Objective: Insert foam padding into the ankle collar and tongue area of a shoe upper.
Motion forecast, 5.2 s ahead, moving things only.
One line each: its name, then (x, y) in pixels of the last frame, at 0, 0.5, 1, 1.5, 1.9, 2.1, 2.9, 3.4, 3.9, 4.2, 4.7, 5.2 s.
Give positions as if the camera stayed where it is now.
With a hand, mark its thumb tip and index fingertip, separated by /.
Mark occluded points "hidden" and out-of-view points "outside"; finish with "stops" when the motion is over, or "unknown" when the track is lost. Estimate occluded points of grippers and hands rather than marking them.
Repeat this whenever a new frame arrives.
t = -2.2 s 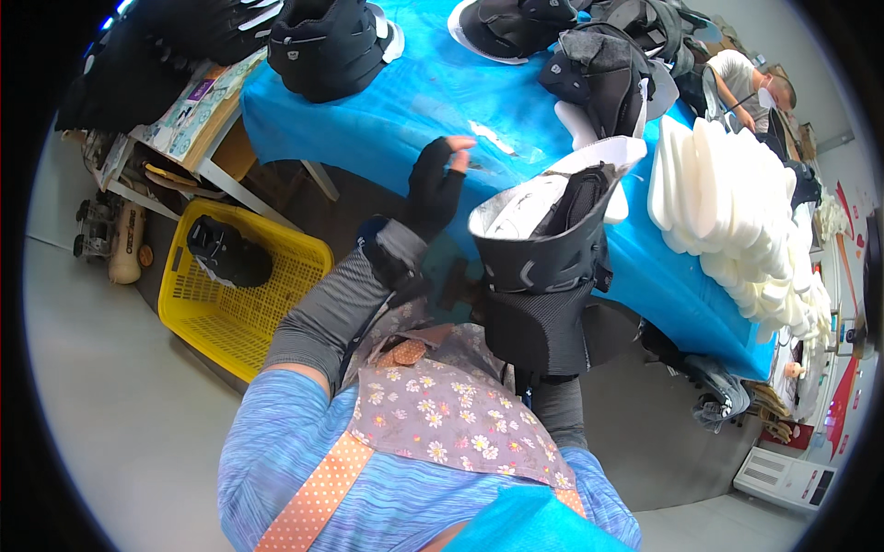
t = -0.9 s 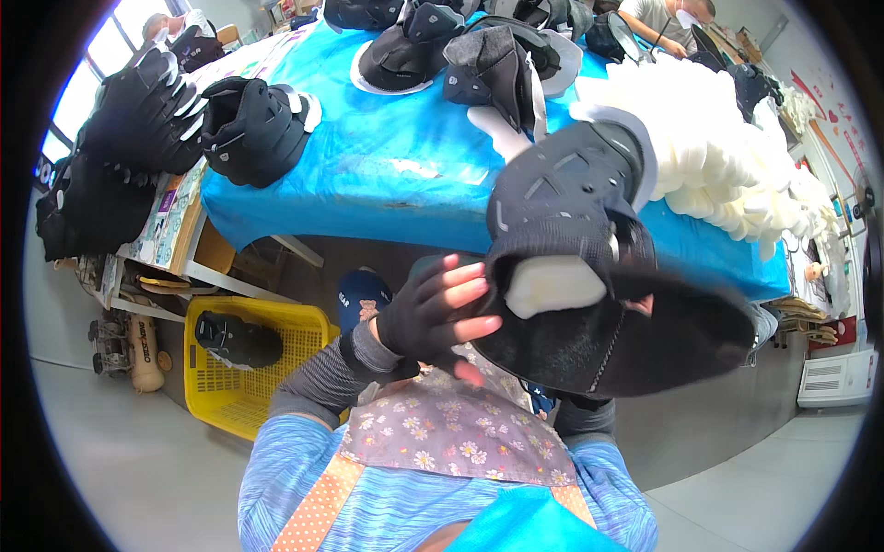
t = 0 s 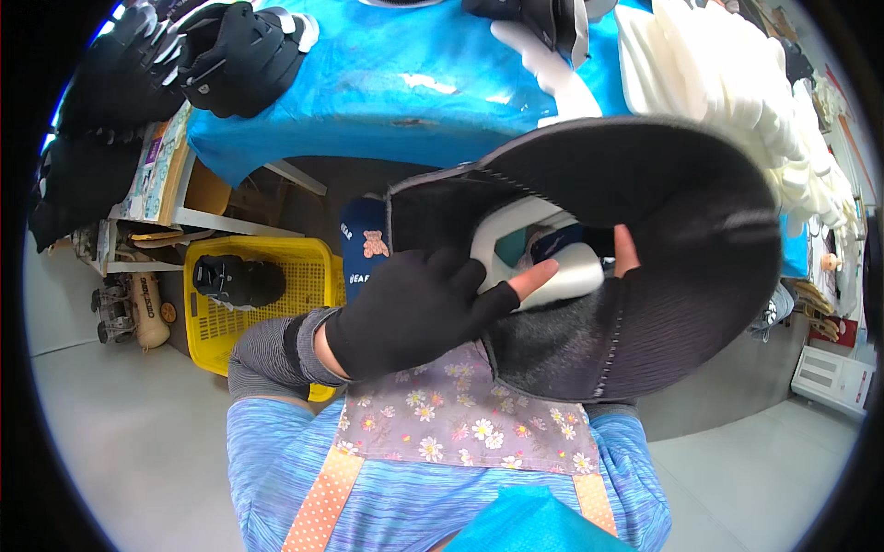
black shoe upper with foam-padded collar: (594, 255) (578, 244) (542, 230) (485, 213) (470, 216) (476, 209) (484, 210) (472, 203) (473, 207) (470, 202) stops
left hand: (473, 308)/(515, 281) (450, 346)/(496, 326) (457, 330)/(509, 328) (435, 289)/(456, 265) (453, 260)/(456, 232) (458, 241)/(456, 211) (485, 205)/(477, 191) (469, 209)/(462, 187) (471, 213)/(469, 199) (457, 208)/(456, 195) (467, 214)/(468, 194) (464, 213)/(465, 191)
right hand: (614, 219)/(643, 202) (591, 332)/(605, 294) (548, 287)/(551, 244) (525, 248)/(518, 230) (506, 229)/(502, 212) (504, 227)/(503, 214) (494, 206)/(489, 209) (486, 203)/(484, 202) (486, 202)/(480, 204) stops

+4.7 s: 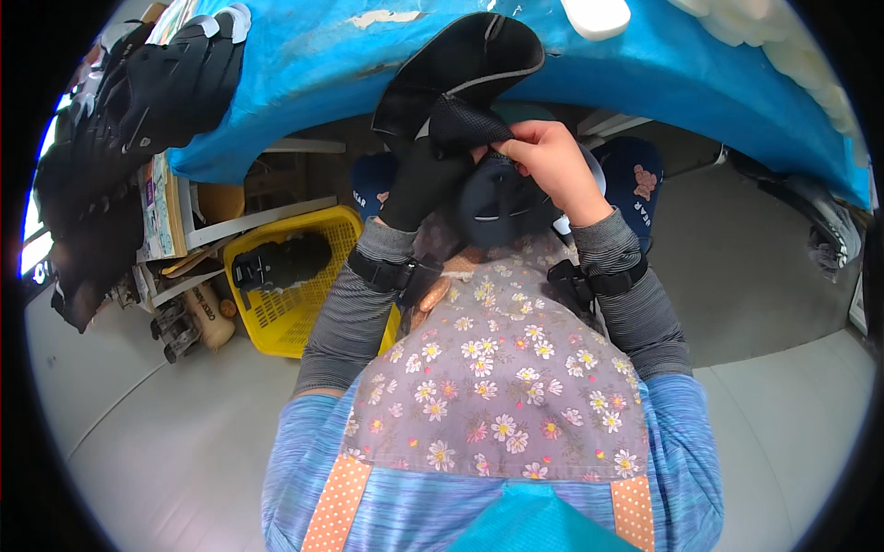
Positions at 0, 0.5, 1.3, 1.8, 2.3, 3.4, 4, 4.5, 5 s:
black shoe upper with foam-padded collar: (479, 138) (478, 135) (486, 142) (496, 139) (491, 138) (483, 141) (486, 139) (484, 139) (495, 147)
left hand: (479, 152)/(476, 127) (476, 153)/(472, 125) (490, 153)/(484, 136) (498, 155)/(492, 134) (500, 159)/(491, 137) (487, 147)/(486, 131) (487, 150)/(479, 123) (480, 146)/(477, 122) (479, 143)/(476, 122)
right hand: (496, 143)/(492, 147) (496, 143)/(490, 144) (504, 141)/(491, 136) (515, 139)/(502, 130) (513, 141)/(499, 135) (503, 138)/(492, 137) stops

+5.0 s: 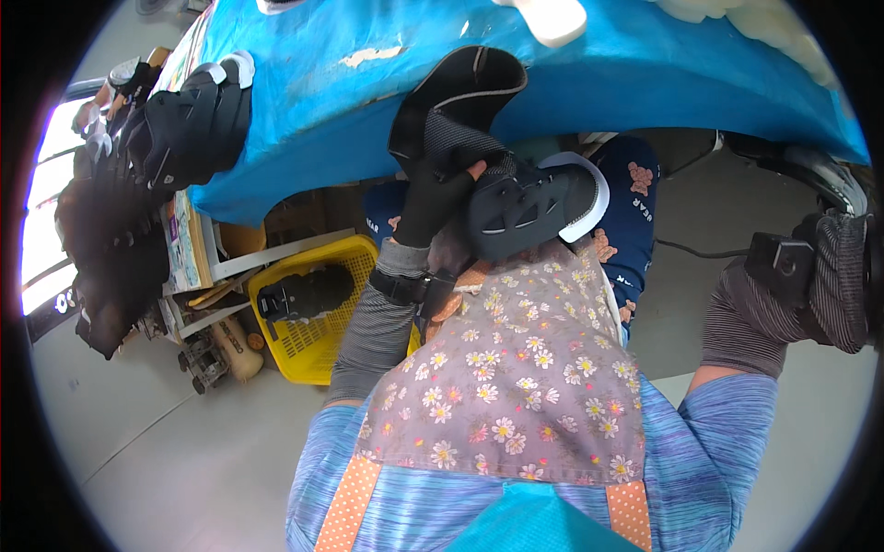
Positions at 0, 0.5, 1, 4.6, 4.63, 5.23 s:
black shoe upper with foam-padded collar: (490, 163) (484, 165) (492, 164) (491, 166) (489, 165) (471, 162)

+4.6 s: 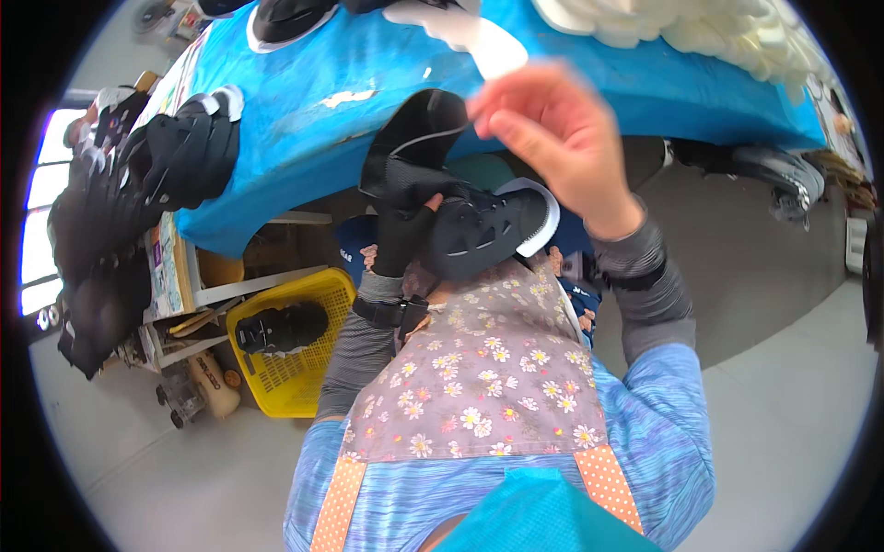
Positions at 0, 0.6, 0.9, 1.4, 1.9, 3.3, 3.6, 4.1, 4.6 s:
black shoe upper with foam-padded collar: (453, 196) (437, 194) (442, 198) (444, 194) (446, 201) (429, 207) (429, 204) (432, 208) (434, 210)
left hand: (437, 193)/(437, 181) (445, 201)/(438, 183) (441, 208)/(440, 186) (428, 224)/(419, 203) (419, 252)/(410, 243) (397, 266)/(398, 247) (388, 258)/(393, 231) (391, 264)/(397, 251) (411, 266)/(410, 243)
right hand: (508, 121)/(498, 98) (463, 195)/(461, 191) (471, 183)/(462, 174) (457, 179)/(455, 159) (473, 173)/(470, 158) (455, 213)/(446, 189) (465, 208)/(461, 173) (460, 176)/(448, 175) (482, 186)/(465, 177)

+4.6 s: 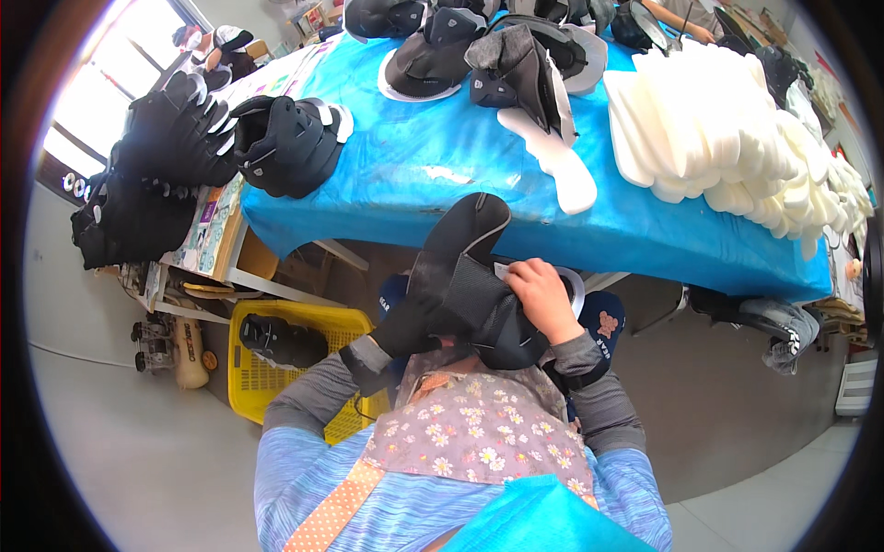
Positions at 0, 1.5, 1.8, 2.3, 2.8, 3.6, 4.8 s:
black shoe upper with foam-padded collar: (477, 293) (490, 278) (489, 277) (485, 280) (485, 282) (486, 277) (491, 274)
left hand: (438, 332)/(445, 313) (496, 329)/(487, 306) (496, 295)/(488, 292) (488, 282)/(488, 270) (481, 279)/(477, 267) (479, 274)/(472, 270) (466, 235)/(461, 240)
right hand: (523, 286)/(512, 275) (508, 265)/(508, 261) (562, 271)/(559, 285) (526, 305)/(513, 291) (516, 315)/(507, 295) (508, 327)/(498, 311) (513, 328)/(510, 306)

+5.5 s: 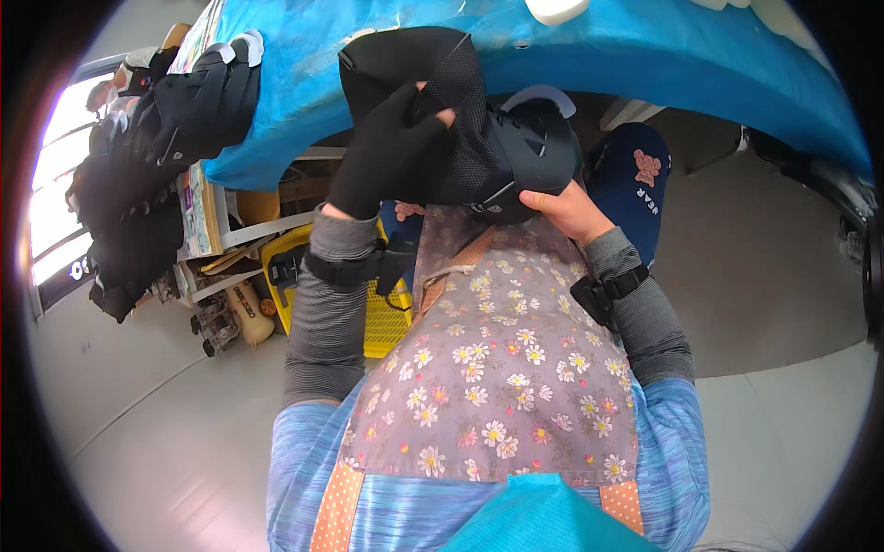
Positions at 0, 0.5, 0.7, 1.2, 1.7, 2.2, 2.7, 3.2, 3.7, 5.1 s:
black shoe upper with foam-padded collar: (477, 135) (500, 152) (498, 155) (503, 158) (512, 163) (496, 167) (506, 170) (506, 180) (512, 175) (509, 167)
left hand: (452, 113)/(445, 97) (468, 108)/(465, 92) (474, 114)/(471, 94) (468, 124)/(466, 103) (480, 124)/(476, 97) (459, 124)/(459, 108) (485, 124)/(484, 99) (480, 120)/(472, 88) (491, 119)/(485, 89) (476, 116)/(470, 88)
right hand: (523, 190)/(513, 167) (521, 194)/(513, 171) (523, 199)/(516, 173) (529, 199)/(514, 176) (528, 204)/(510, 180) (522, 201)/(496, 183) (525, 213)/(503, 185) (530, 210)/(508, 186) (527, 215)/(506, 186) (523, 211)/(503, 182)

